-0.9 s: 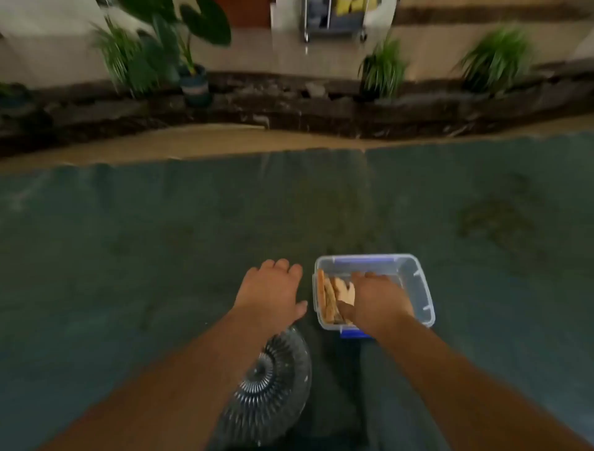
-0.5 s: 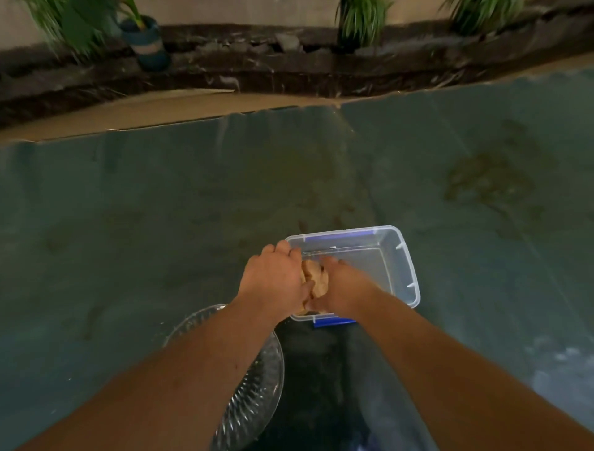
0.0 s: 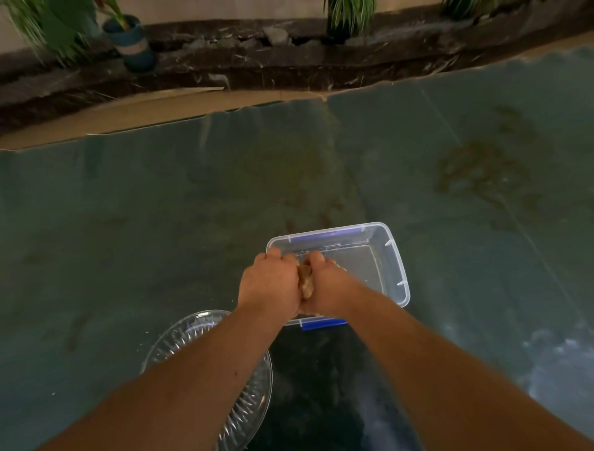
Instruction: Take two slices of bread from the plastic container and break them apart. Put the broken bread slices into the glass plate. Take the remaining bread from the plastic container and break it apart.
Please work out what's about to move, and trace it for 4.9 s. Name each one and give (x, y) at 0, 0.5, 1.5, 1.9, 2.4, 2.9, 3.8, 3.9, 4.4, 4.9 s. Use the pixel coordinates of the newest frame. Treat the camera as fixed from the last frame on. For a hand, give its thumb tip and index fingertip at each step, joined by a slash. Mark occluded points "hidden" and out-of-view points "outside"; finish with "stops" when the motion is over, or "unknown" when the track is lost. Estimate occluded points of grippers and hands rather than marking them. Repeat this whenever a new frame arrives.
bread slice: (303, 281) (301, 279) (155, 346) (162, 369) (168, 359) stops
bread slice with dark crust: (309, 283) (312, 282) (190, 350) (214, 356) (227, 339) (231, 347) stops
bread slice: (264, 281) (264, 281) (264, 281) (264, 281) (264, 281) (264, 281) (280, 287) (280, 288) (261, 286) (155, 367)
bread slice: (274, 295) (274, 295) (274, 295) (274, 295) (274, 295) (284, 292) (297, 287) (297, 287) (296, 275) (215, 346)
left hand: (295, 283)/(290, 264) (301, 271)/(301, 265) (135, 344)/(140, 318) (161, 390)/(165, 349) (190, 387)/(190, 353) (215, 310)/(204, 304) (280, 266)/(265, 264) (279, 265)/(267, 264) (257, 267)/(247, 265) (149, 339)/(146, 333)
right hand: (288, 309)/(303, 261) (300, 284)/(309, 275) (197, 332)/(181, 317) (220, 373)/(215, 339) (225, 373)/(200, 340) (253, 303)/(255, 284) (285, 303)/(287, 280) (286, 296)/(288, 284) (297, 275)/(297, 281) (223, 352)/(220, 349)

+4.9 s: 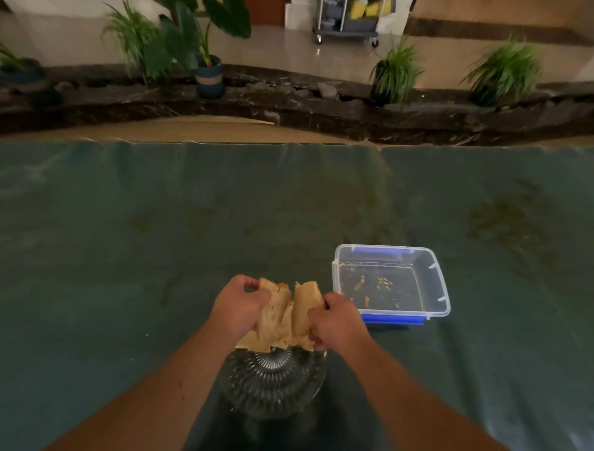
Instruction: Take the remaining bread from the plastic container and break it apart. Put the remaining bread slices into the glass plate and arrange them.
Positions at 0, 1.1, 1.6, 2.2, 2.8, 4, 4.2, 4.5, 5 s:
bread slice: (252, 338) (252, 338) (252, 338) (251, 327) (251, 318) stops
bread slice with dark crust: (295, 338) (295, 338) (295, 338) (295, 319) (294, 312) stops
bread slice: (272, 312) (249, 351) (250, 374) (252, 383) (252, 372) (254, 380) stops
bread slice: (307, 310) (290, 344) (295, 367) (294, 375) (294, 373) stops
left hand: (264, 293)/(261, 288) (264, 357)/(251, 318) (258, 351)/(260, 341) (270, 362)/(263, 338) (263, 346)/(261, 335) (276, 395)/(269, 354) (277, 391)/(269, 350) (274, 370)/(264, 324) (276, 368)/(262, 316)
right hand: (315, 315)/(313, 312) (283, 349)/(290, 317) (297, 346)/(283, 340) (292, 353)/(285, 329) (294, 346)/(290, 330) (277, 391)/(284, 362) (279, 386)/(282, 360) (279, 345)/(279, 313) (278, 348)/(282, 312)

